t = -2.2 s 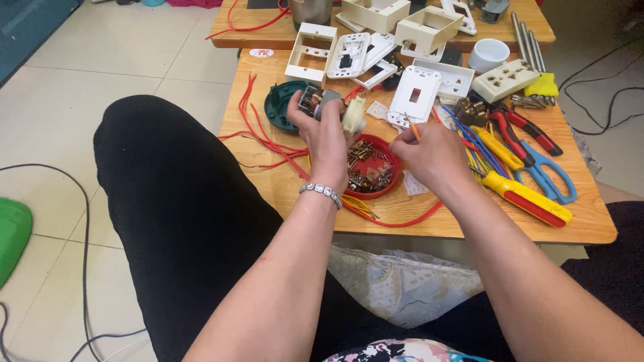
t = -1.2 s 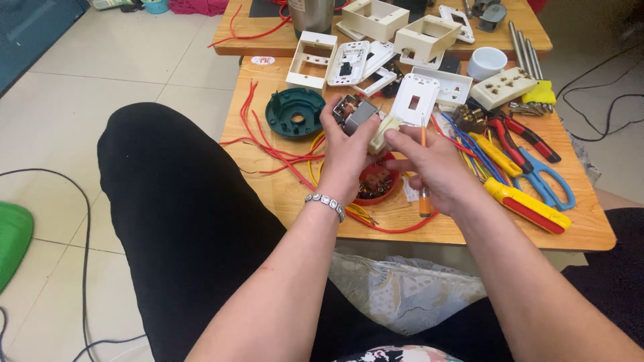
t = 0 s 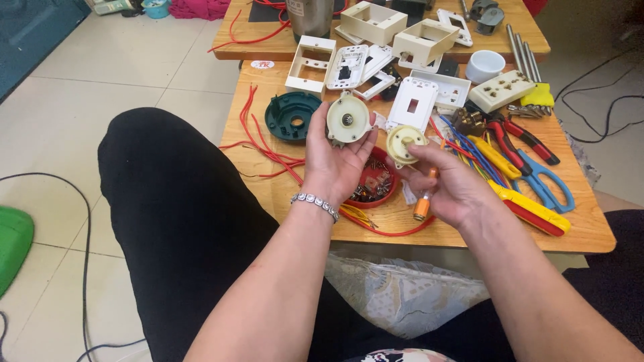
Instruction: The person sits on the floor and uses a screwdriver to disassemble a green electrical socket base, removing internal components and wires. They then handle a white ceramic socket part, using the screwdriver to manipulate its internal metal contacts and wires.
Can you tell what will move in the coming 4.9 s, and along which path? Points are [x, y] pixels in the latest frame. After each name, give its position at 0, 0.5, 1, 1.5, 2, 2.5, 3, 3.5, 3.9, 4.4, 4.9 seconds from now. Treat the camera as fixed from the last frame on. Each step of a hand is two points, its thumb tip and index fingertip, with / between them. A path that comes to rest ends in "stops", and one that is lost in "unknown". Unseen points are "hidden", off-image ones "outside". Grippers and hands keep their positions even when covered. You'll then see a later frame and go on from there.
small electric motor with cream mounting plate: [347, 118] [338, 118] [311, 112] [350, 103] [345, 107] [336, 106] [365, 118] stops
small orange screwdriver: [429, 185] [453, 175] [455, 176] [445, 175] [443, 163] [441, 163] [435, 164] [423, 143] [423, 146] [426, 150] [431, 167]
cream plastic gear carrier disc: [406, 143] [418, 152] [418, 152] [407, 151] [400, 137] [398, 136] [382, 147] [388, 153] [387, 156] [388, 160] [383, 161]
cream plastic ring gear cup: [404, 147] [418, 156] [418, 155] [410, 153] [401, 139] [398, 139] [380, 150] [383, 155] [384, 159] [387, 164] [380, 165]
left hand: [324, 98]/[344, 109] [309, 95]/[340, 109] [297, 85]/[290, 109] [377, 113]/[330, 84] [372, 114]/[327, 92] [361, 104]/[318, 73] [359, 118]/[378, 125] [374, 127]/[390, 127] [372, 131]/[389, 133] [374, 127]/[390, 137] [366, 126]/[391, 140]
right hand: [406, 151]/[407, 139] [420, 159]/[433, 148] [422, 158]/[439, 149] [410, 158]/[426, 148] [404, 143]/[420, 131] [407, 142]/[413, 130] [393, 153]/[405, 126] [395, 157]/[401, 144] [399, 163]/[403, 156] [394, 163]/[400, 152] [400, 165]/[399, 153]

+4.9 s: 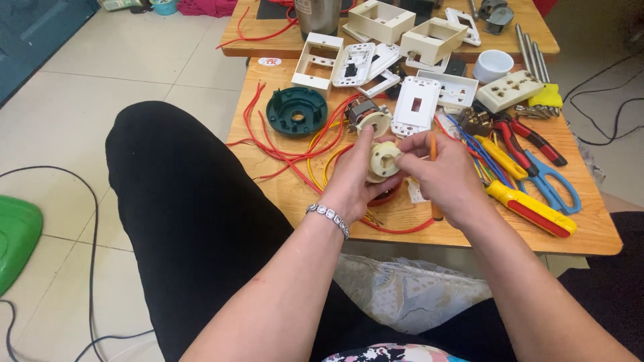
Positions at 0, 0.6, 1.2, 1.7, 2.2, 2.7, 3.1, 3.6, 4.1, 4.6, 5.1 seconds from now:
small orange screwdriver: [434, 166] [451, 165] [437, 168] [452, 171] [446, 173] [434, 170] [415, 180] [399, 160] [401, 166] [402, 166] [397, 159]
cream plastic gear carrier disc: [385, 160] [400, 157] [374, 131] [414, 143] [407, 149] [391, 152] [360, 138] [367, 138] stops
cream plastic ring gear cup: [381, 163] [370, 151] [350, 151] [333, 146] [317, 155] stops
left hand: [369, 124]/[393, 138] [401, 159]/[388, 156] [371, 136]/[359, 129] [322, 123]/[326, 123] [317, 129]/[301, 128] [397, 158]/[387, 141] [370, 138]/[361, 123] [378, 144]/[371, 123] [376, 144]/[369, 121] [377, 146]/[373, 124] [377, 147]/[373, 126]
right hand: [402, 163]/[402, 152] [418, 159]/[418, 148] [422, 161]/[421, 138] [417, 148]/[427, 147] [411, 152]/[418, 152] [404, 159]/[405, 153] [409, 175]/[405, 148] [409, 170]/[401, 149] [407, 165]/[387, 161] [404, 162]/[396, 167] [400, 173]/[400, 159]

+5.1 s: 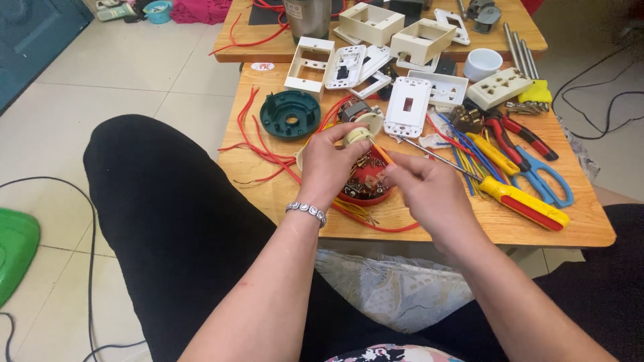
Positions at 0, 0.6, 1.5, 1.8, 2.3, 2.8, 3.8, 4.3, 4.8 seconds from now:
right hand: [391, 173]/[391, 159] [396, 174]/[390, 168] [389, 181]/[393, 167] [391, 182]/[394, 169] [394, 181]/[397, 168] [403, 178]/[397, 170] [399, 172]/[396, 157] [397, 169]/[393, 155] [394, 167]/[390, 156]

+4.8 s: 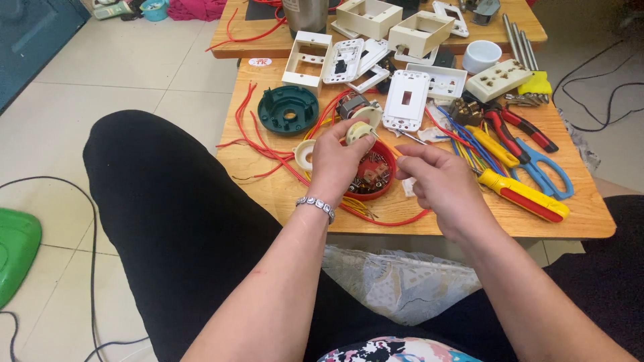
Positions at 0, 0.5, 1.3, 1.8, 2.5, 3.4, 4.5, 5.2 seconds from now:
small orange screwdriver: [395, 152] [395, 155] [398, 158] [398, 160] [393, 160] [397, 161] [404, 170] [402, 170]
left hand: [371, 140]/[363, 121] [372, 143]/[369, 123] [369, 145]/[367, 125] [368, 145]/[367, 124] [367, 148]/[366, 126] [367, 147]/[367, 127] [355, 137]/[350, 118] [357, 135]/[349, 117]
right hand: [399, 161]/[396, 151] [400, 165]/[393, 160] [403, 166]/[398, 151] [401, 172]/[400, 152] [396, 171]/[401, 162] [393, 172]/[396, 155] [410, 182]/[406, 169] [404, 178]/[396, 169]

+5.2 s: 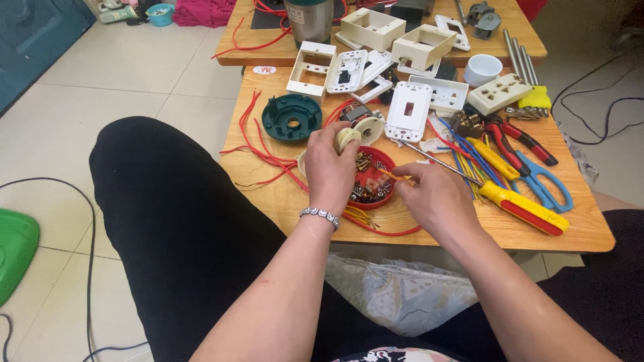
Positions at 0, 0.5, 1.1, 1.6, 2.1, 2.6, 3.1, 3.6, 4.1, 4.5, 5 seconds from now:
small orange screwdriver: [401, 179] [402, 178] [404, 177] [400, 155] [394, 159] [397, 172] [396, 171] [390, 161] [393, 176] [391, 167] [391, 170]
left hand: [356, 144]/[348, 126] [357, 146]/[350, 126] [358, 148]/[352, 128] [364, 148]/[355, 128] [367, 146]/[356, 129] [366, 147]/[356, 131] [368, 151]/[363, 133] [366, 149]/[361, 131] [366, 151]/[363, 132] stops
right hand: [402, 187]/[394, 178] [407, 185]/[400, 176] [411, 183]/[404, 177] [406, 163]/[398, 157] [402, 167]/[393, 161] [399, 164]/[391, 165] [399, 166]/[395, 173] [392, 170]/[389, 165] [392, 173]/[380, 180] [396, 168]/[389, 181] [395, 169]/[386, 179]

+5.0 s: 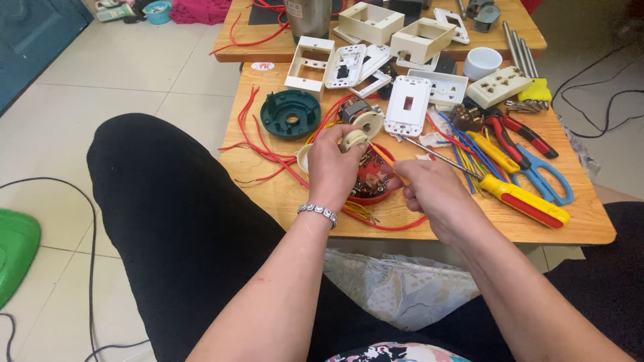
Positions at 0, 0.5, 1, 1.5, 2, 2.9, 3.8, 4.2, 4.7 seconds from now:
small orange screwdriver: [390, 165] [390, 160] [390, 164] [392, 163] [395, 168] [396, 169] [402, 167] [411, 149] [395, 141]
cream plastic gear carrier disc: [354, 141] [354, 141] [355, 144] [357, 145] [361, 148] [358, 148] [345, 132] [372, 138] [381, 147]
left hand: [362, 149]/[359, 130] [362, 150]/[360, 130] [361, 152]/[361, 135] [359, 152]/[362, 137] [359, 157]/[367, 140] [360, 156]/[365, 139] [350, 126]/[339, 124] [372, 130]/[363, 129] [395, 144]/[376, 145]
right hand: [394, 164]/[385, 175] [392, 175]/[394, 163] [395, 178]/[396, 164] [403, 174]/[394, 169] [405, 182]/[400, 171] [410, 182]/[404, 173] [411, 172]/[409, 164] [403, 158]/[403, 159] [382, 165]/[394, 135]

